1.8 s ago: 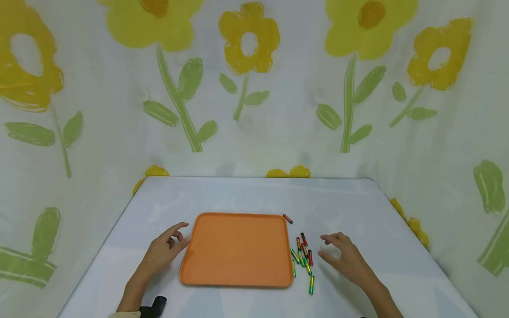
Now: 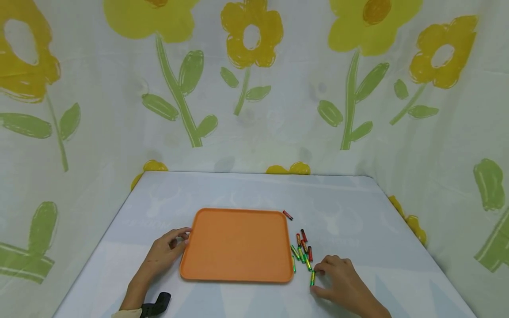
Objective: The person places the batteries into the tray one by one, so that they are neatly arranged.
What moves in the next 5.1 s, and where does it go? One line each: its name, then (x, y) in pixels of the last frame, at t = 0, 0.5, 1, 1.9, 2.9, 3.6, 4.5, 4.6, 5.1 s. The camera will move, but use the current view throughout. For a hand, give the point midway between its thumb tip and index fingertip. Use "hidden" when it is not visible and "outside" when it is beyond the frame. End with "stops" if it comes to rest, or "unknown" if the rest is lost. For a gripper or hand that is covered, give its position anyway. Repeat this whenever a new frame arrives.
green and yellow battery: (313, 278) (305, 261) (285, 250) (258, 244) (234, 244) (221, 243) (204, 242) (203, 242) (197, 241)
right hand: (311, 283) (304, 266) (284, 255) (257, 249) (232, 249) (219, 248) (202, 247) (201, 247) (194, 246)

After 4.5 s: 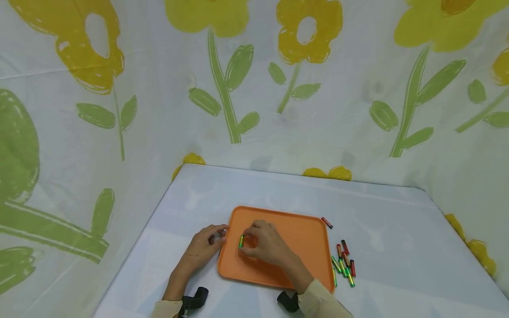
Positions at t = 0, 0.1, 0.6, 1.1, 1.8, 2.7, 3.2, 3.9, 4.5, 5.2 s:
green and yellow battery: (241, 241) (240, 241) (234, 239) stops
green and yellow battery: (335, 277) (335, 277) (335, 277) (335, 277) (335, 277) (335, 277) (335, 277) (335, 277) (335, 276) (329, 266)
right hand: (239, 246) (238, 246) (232, 244) (228, 242) (229, 240) (280, 251) (315, 262) (334, 276) (334, 281) (327, 272)

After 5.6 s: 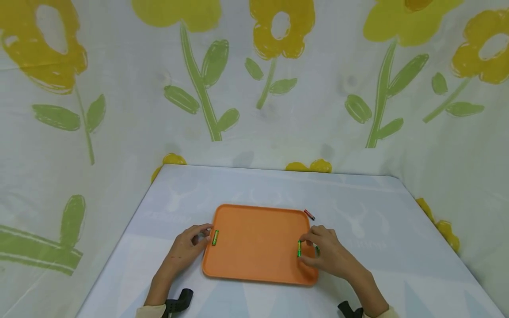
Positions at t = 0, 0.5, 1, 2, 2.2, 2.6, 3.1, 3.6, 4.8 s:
green and yellow battery: (299, 249) (286, 244) (275, 243) (257, 242) (254, 241) (247, 241) (239, 240) (233, 239) (221, 238)
right hand: (299, 254) (285, 250) (274, 248) (255, 246) (251, 246) (245, 246) (237, 245) (231, 244) (220, 242)

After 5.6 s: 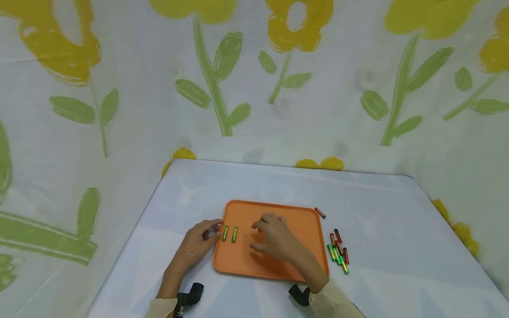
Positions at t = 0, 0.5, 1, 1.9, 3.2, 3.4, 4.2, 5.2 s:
green and yellow battery: (331, 253) hidden hidden (331, 252) (312, 244) (304, 243) (279, 238) (253, 235)
right hand: (250, 240) (276, 245) (300, 247) (330, 254) (310, 250) (303, 248) (278, 244) (251, 241)

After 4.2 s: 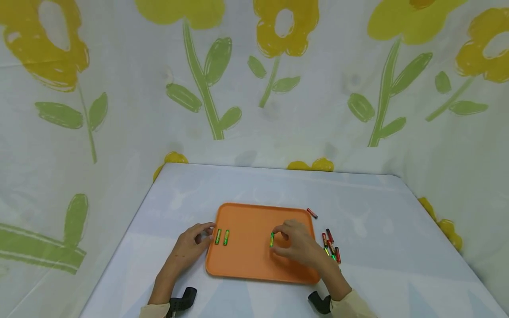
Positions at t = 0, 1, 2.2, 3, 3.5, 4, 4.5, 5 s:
green and yellow battery: (272, 239) (246, 237) (233, 238) stops
right hand: (270, 245) (243, 244) (231, 242) (251, 243) (278, 247) (298, 250) (311, 251) (321, 256)

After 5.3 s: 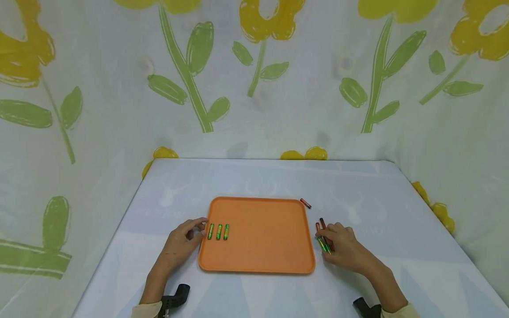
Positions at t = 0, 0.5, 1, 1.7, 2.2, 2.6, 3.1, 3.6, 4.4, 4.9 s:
green and yellow battery: (322, 245) (324, 243) (317, 242) (300, 241) (289, 238) (282, 238) (272, 236) (265, 236) (259, 234) (255, 234)
red and black battery: (323, 223) (328, 223) (332, 222) stops
right hand: (318, 247) (322, 246) (315, 247) (299, 244) (287, 243) (280, 242) (270, 241) (263, 240) (257, 239) (252, 240)

